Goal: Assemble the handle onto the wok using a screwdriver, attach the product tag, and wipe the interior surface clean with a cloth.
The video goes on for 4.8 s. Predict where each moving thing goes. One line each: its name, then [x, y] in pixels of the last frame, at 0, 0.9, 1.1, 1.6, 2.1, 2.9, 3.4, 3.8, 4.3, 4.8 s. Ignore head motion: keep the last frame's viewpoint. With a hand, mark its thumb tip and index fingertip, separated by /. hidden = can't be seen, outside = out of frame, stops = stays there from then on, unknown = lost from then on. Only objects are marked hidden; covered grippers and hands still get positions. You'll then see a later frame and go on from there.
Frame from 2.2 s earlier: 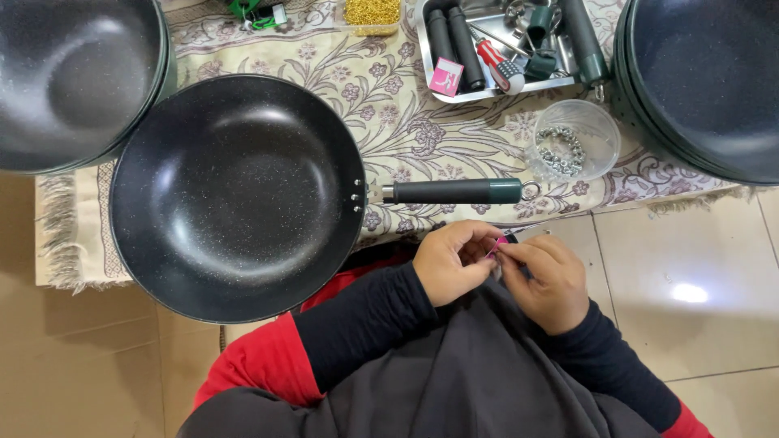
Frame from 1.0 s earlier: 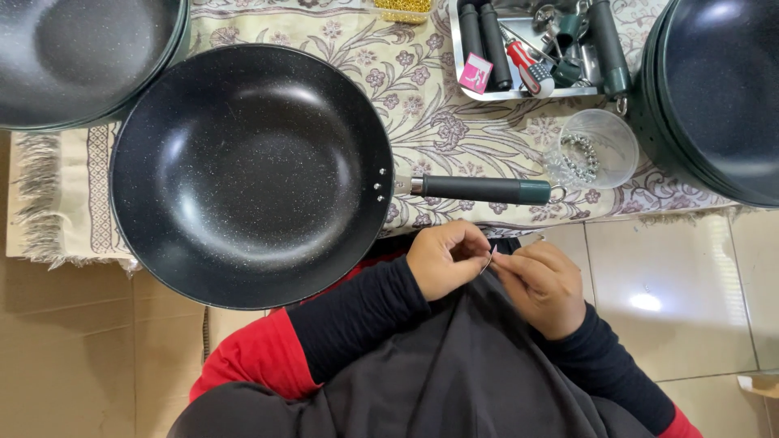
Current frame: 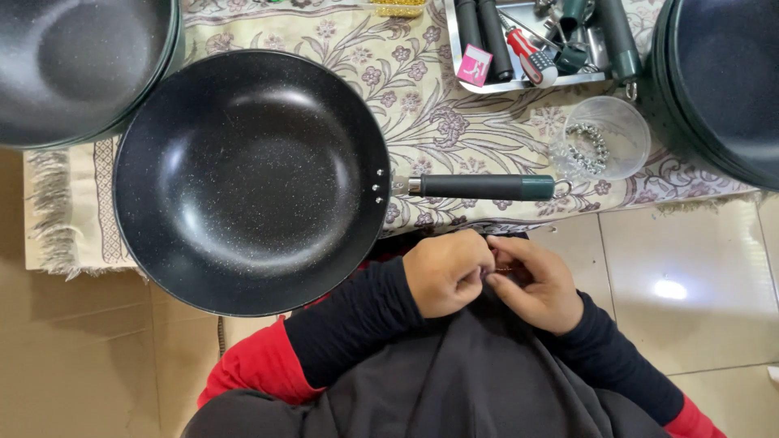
pink and white product tag: [489, 267] [513, 300] [510, 254] [527, 241] [537, 232] hidden hidden hidden hidden [535, 219]
short gold ball chain: [500, 271] [519, 278] [524, 274] [537, 247] [546, 227] [561, 208] hidden hidden hidden [556, 229]
left hand: [481, 269]/[494, 267] [504, 282]/[509, 296] [495, 275]/[508, 292] [528, 280]/[541, 291] [513, 239]/[522, 231] [525, 187]/[535, 178] [535, 196]/[542, 186] [529, 196]/[534, 188] [535, 202]/[537, 195] [540, 205]/[540, 200]
right hand: [488, 275]/[491, 241] [536, 278]/[529, 259] [540, 282]/[531, 269] [526, 287]/[521, 282] [575, 219]/[575, 218] [564, 187]/[568, 188] [553, 186]/[557, 184] [547, 196]/[554, 197] [551, 213]/[552, 201] [584, 236]/[580, 229]

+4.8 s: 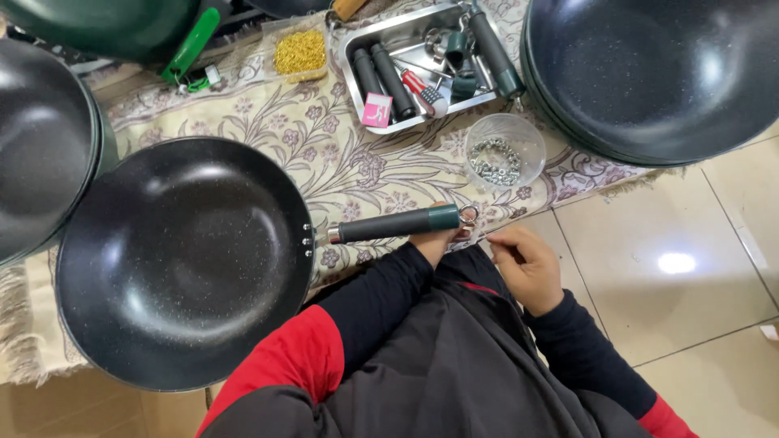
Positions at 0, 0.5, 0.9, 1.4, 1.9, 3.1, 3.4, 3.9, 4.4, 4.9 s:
pink and white product tag: [466, 231] [466, 232] [467, 228] [464, 231] [461, 234] hidden hidden hidden [476, 251] hidden
short gold ball chain: [480, 238] [480, 239] [486, 220] [477, 211] [472, 225] hidden hidden [480, 247] [481, 258] [486, 251]
left hand: [468, 218]/[468, 212] [474, 215]/[471, 212] [475, 206]/[479, 203] [480, 211]/[481, 206] [470, 215]/[467, 214] [481, 241]/[477, 237] [483, 242]/[482, 236] [486, 268]/[476, 263] [477, 268]/[471, 267] [482, 245]/[474, 248]
right hand: [496, 242]/[489, 237] [500, 246]/[495, 240] [512, 221]/[501, 223] [486, 210]/[473, 197] [483, 223]/[477, 217] [475, 244]/[474, 245] [483, 243]/[478, 246] [485, 250]/[482, 247] [489, 261]/[489, 256] [485, 259]/[496, 247]

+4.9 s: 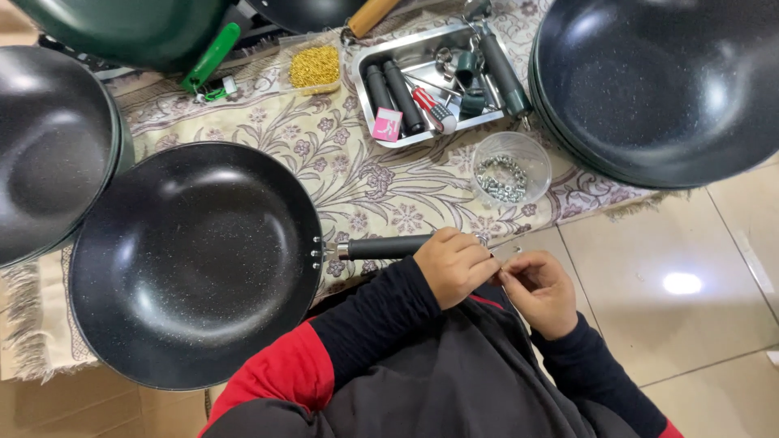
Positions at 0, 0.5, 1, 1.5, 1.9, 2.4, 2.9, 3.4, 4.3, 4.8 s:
short gold ball chain: [500, 268] [498, 261] [497, 262] [496, 262] [501, 258] [497, 255] [495, 254] stops
left hand: [498, 263]/[489, 265] [493, 252]/[488, 256] [489, 254]/[490, 254] [493, 257]/[492, 257] [492, 256]/[495, 253] [492, 252]/[492, 250] [491, 251]/[488, 250] [486, 258]/[487, 256] stops
right hand: [498, 275]/[510, 264] [507, 262]/[510, 258] [498, 263]/[493, 261] [499, 262]/[501, 260] [505, 261]/[506, 260] [493, 259]/[497, 254] [493, 256]/[496, 254] [493, 259]/[496, 258] [494, 253]/[495, 250] [488, 261]/[494, 258]

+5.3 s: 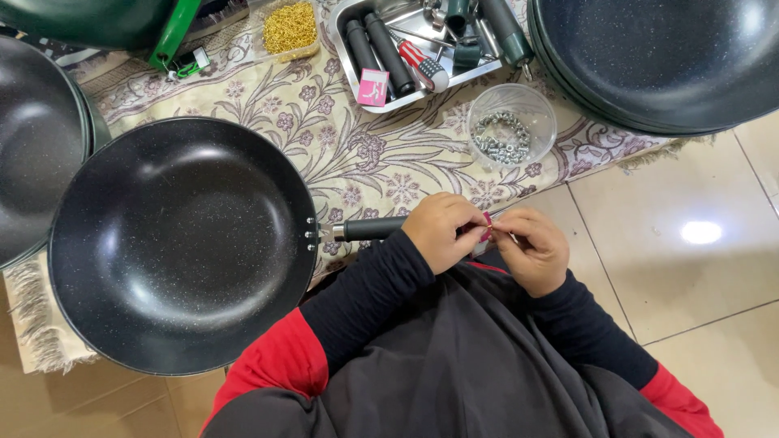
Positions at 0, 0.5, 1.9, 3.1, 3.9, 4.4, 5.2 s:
left hand: [485, 229]/[486, 224] [484, 228]/[485, 223] [484, 226]/[486, 222] [485, 232]/[486, 226] [482, 237]/[481, 233] [479, 235]/[475, 236] [483, 234]/[484, 231]

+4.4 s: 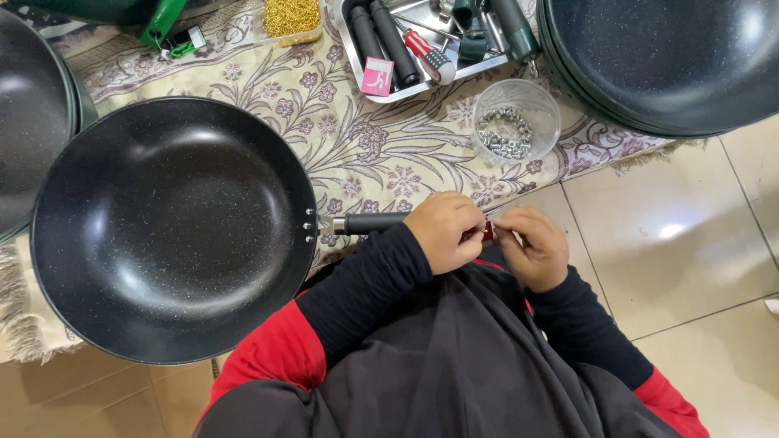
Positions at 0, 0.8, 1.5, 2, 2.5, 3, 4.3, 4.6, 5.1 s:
pink and white product tag: [488, 231] hidden hidden [489, 216] [489, 215] [487, 210] [485, 206] [485, 208] hidden
short gold ball chain: [493, 227] [492, 229] [487, 226] [489, 221] [489, 219] [487, 213] stops
left hand: [483, 230]/[478, 230] [487, 229]/[487, 225] [484, 223]/[478, 224] [482, 216]/[480, 215] [483, 214]/[480, 212] stops
right hand: [495, 226]/[496, 221] [490, 230]/[503, 232] [481, 231]/[487, 223] [493, 222]/[496, 220] [495, 219]/[496, 216] [491, 212]/[492, 209] stops

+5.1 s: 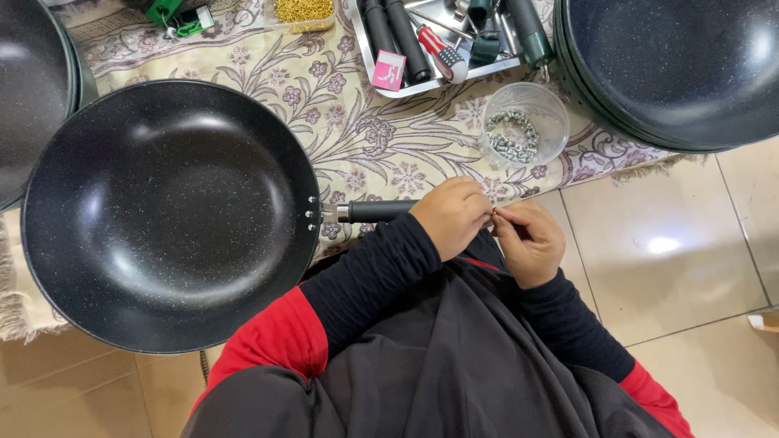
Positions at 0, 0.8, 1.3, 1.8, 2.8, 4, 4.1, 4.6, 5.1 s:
pink and white product tag: hidden hidden hidden [498, 230] [493, 210] [489, 224] stops

